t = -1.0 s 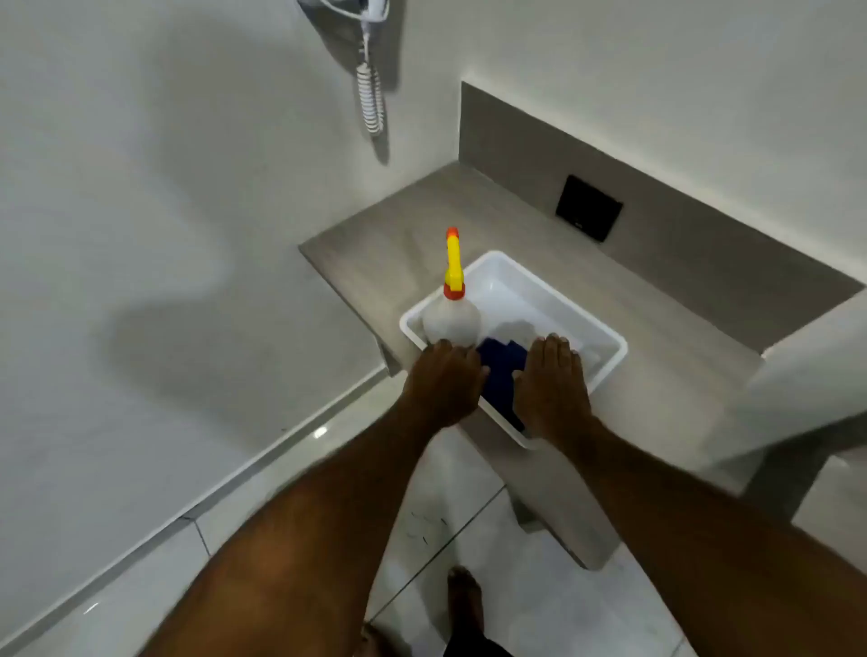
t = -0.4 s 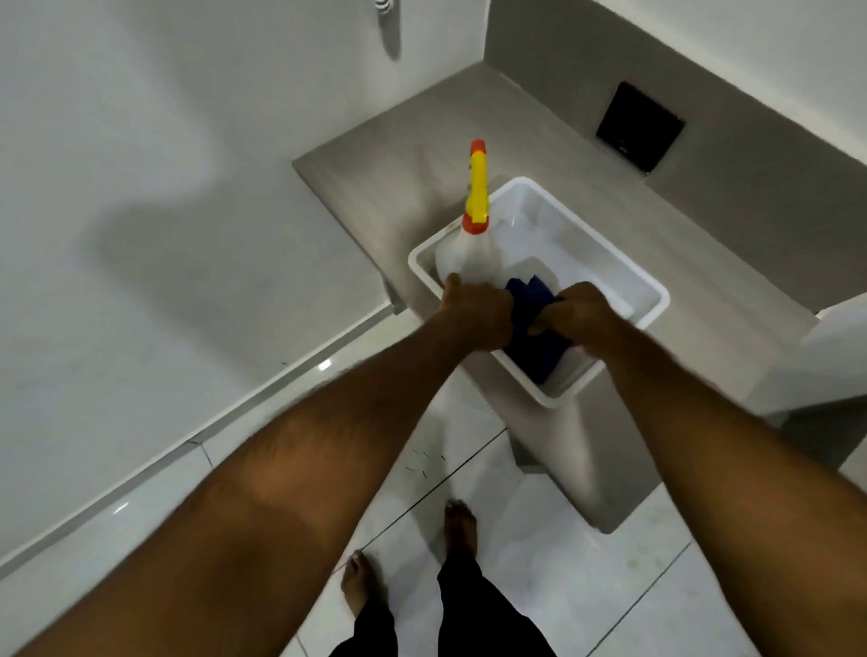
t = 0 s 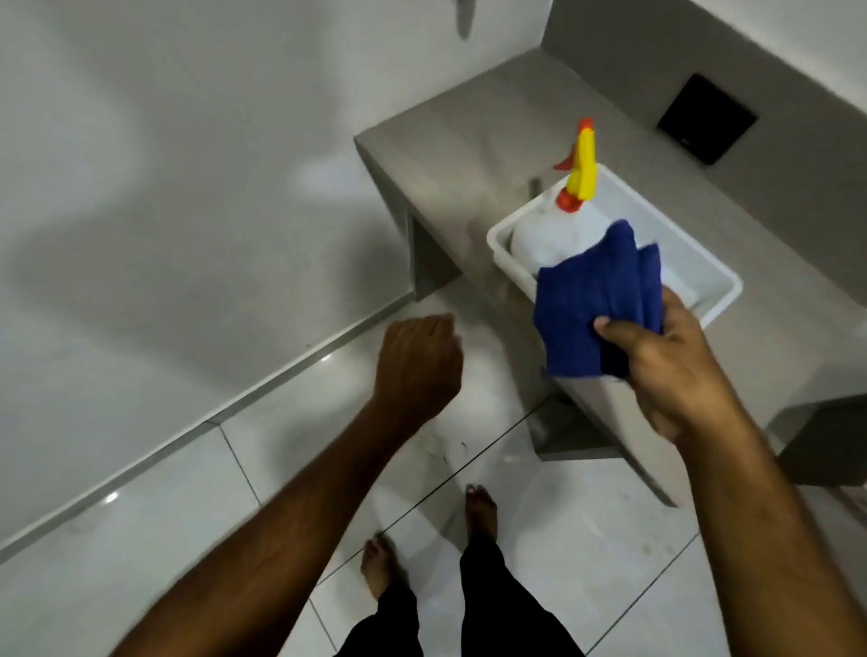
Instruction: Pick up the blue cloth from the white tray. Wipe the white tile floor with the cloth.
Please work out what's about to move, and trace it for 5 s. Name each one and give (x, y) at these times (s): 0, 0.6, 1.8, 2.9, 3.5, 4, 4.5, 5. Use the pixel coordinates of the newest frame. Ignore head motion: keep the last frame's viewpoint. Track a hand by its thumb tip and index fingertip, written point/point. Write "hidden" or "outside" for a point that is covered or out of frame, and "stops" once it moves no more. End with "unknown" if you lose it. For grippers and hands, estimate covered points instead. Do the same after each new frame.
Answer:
blue cloth: (599, 302) (439, 462) (435, 406) (450, 412) (460, 406) (433, 397) (394, 486) (370, 387)
left hand: (454, 342)/(449, 334) (385, 481)/(364, 449) (384, 482)/(361, 435) (385, 481)/(362, 435) (385, 480)/(362, 434) (384, 481)/(362, 435) (380, 492)/(368, 470) (357, 358)/(391, 377)
right hand: (595, 319)/(608, 283) (447, 470)/(450, 455) (437, 420)/(434, 402) (446, 428)/(455, 409) (459, 422)/(466, 402) (440, 414)/(436, 395) (398, 498)/(399, 484) (381, 419)/(396, 360)

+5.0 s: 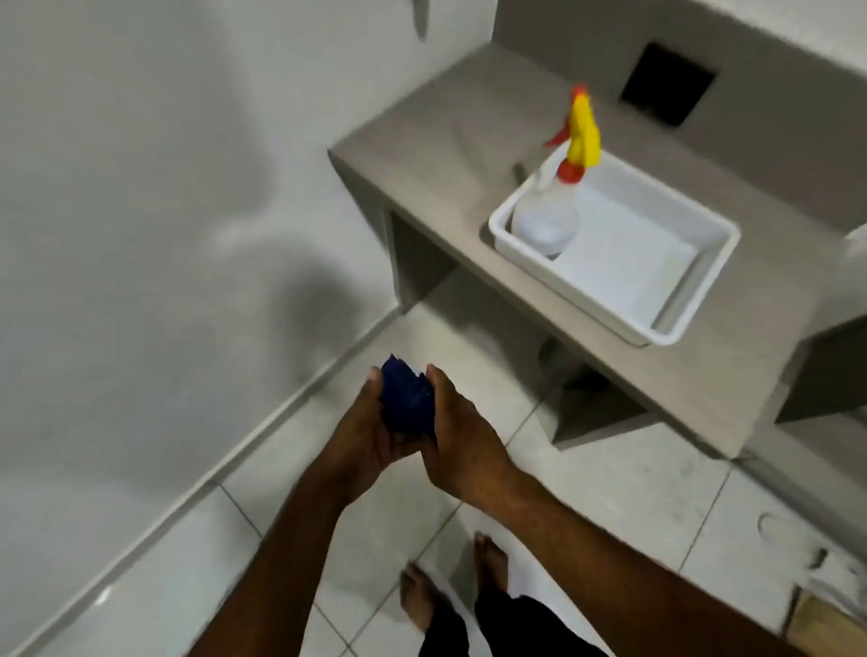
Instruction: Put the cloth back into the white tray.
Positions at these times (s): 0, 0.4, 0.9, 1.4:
blue cloth: (406, 400) (421, 356) (634, 270) (625, 276)
left hand: (388, 372)/(421, 388) (433, 377)/(424, 329) (632, 268)/(586, 233) (609, 274)/(595, 252)
right hand: (421, 432)/(424, 369) (400, 431)/(493, 291) (661, 269)/(665, 244) (644, 270)/(638, 249)

